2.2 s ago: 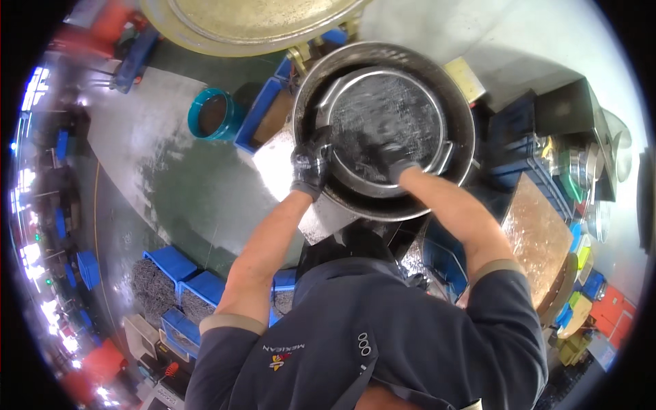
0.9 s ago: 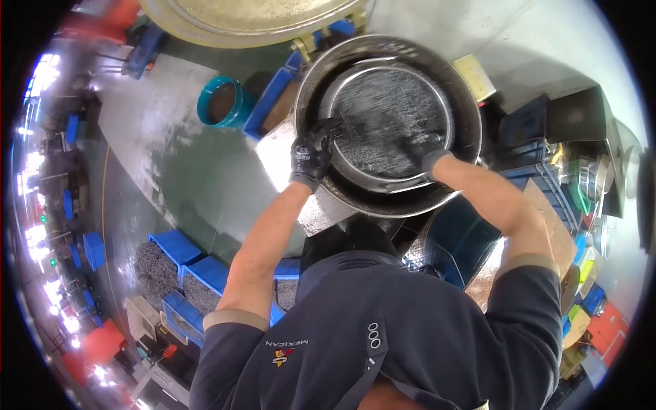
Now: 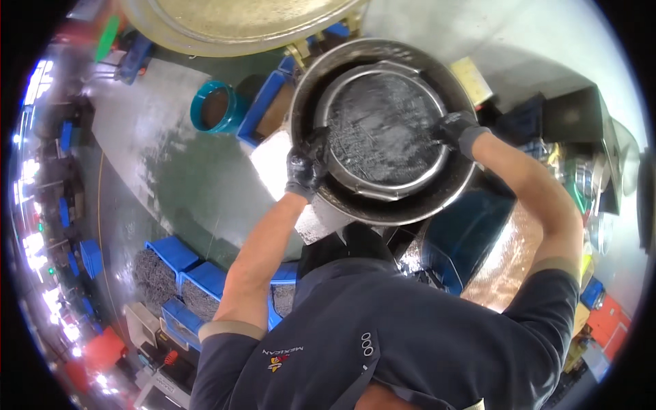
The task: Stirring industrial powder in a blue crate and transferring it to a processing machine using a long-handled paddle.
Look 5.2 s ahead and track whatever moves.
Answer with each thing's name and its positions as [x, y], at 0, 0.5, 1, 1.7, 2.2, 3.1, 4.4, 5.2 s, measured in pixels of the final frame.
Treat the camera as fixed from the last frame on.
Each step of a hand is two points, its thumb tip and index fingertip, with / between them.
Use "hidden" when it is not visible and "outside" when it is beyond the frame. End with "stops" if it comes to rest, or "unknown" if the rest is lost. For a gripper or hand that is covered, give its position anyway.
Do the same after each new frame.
metal hand scraper: [410, 131] [399, 141] [414, 111] [388, 109] [411, 144] [413, 149] [405, 136] [390, 154]
left hand: [322, 147]/[323, 134] [319, 150]/[321, 135] [326, 145]/[330, 132] [331, 148]/[332, 135] [351, 92]/[354, 78] [356, 89]/[355, 76] [317, 145]/[333, 135] [332, 136]/[334, 133]
right hand: [436, 134]/[436, 129] [420, 148]/[413, 141] [430, 124]/[433, 126] [388, 116]/[388, 109] [408, 139]/[407, 136] [407, 148]/[404, 143] [400, 140]/[408, 139] [377, 160]/[386, 151]

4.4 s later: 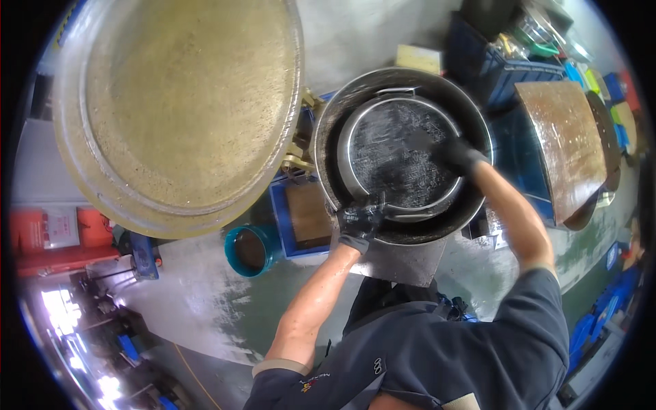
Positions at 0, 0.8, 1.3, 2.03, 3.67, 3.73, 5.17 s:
round metal inner basket: [401, 155] [411, 163] [424, 161] [408, 155] [450, 185] [449, 188] [443, 179]
metal hand scraper: [426, 143] [432, 170] [478, 190] [534, 234] [514, 256] stops
left hand: [374, 209]/[380, 191] [383, 193]/[380, 189] [383, 186]/[373, 188] [373, 111]/[368, 89] [431, 188]/[431, 195] [404, 198]/[411, 203] [203, 227]/[211, 226]
right hand: [429, 151]/[430, 144] [427, 182]/[426, 168] [483, 213]/[484, 195] [545, 236]/[544, 241] [512, 249]/[505, 262] [511, 260]/[504, 268] [520, 236]/[517, 238]

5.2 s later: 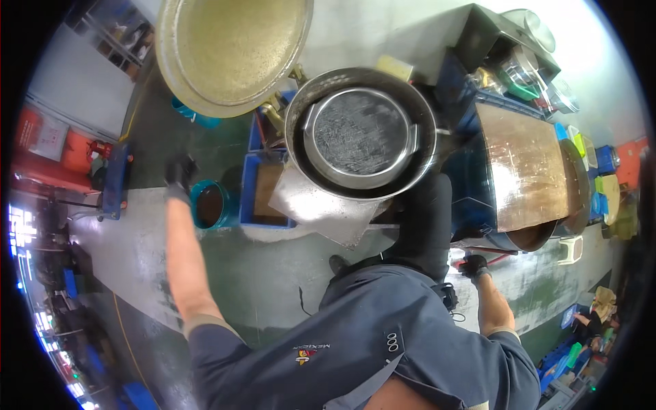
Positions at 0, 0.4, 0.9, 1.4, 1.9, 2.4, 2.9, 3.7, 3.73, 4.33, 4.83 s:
yellow hinged machine lid: [234, 46] [214, 40] [317, 41] [360, 122] [354, 131] [383, 120] [374, 113] [365, 119] [362, 120] [369, 121] [362, 133]
left hand: [182, 149]/[188, 151] [131, 1]/outside outside [454, 140]/[438, 126] [430, 149]/[428, 139] [446, 153]/[445, 143] [437, 154]/[429, 142] [433, 166]/[429, 157] [436, 166]/[431, 157] [436, 158]/[425, 145] [434, 153]/[427, 148]
right hand: [467, 252]/[463, 253] [454, 268]/[451, 269] [456, 298]/[452, 301] [451, 333]/[445, 334] [491, 264]/[484, 270] [441, 60]/[433, 58] [386, 70]/[386, 74] [375, 80]/[375, 81] [381, 80]/[381, 80] [408, 72]/[404, 64] [423, 142]/[425, 141]

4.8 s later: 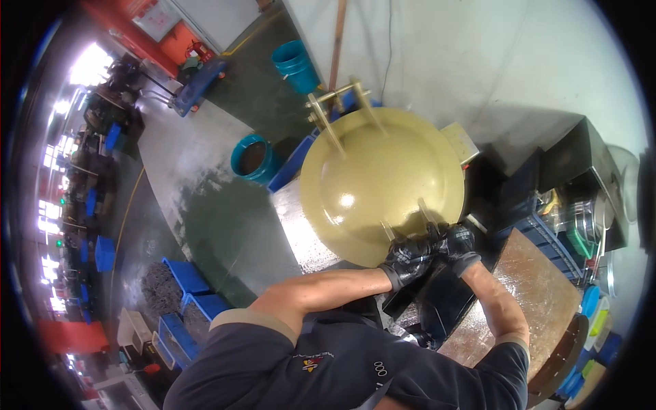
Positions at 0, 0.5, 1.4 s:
left hand: [429, 250]/[429, 240] [442, 246]/[436, 242] [447, 259]/[439, 238]
right hand: [429, 233]/[435, 232] [441, 226]/[446, 227] [447, 220]/[452, 221]

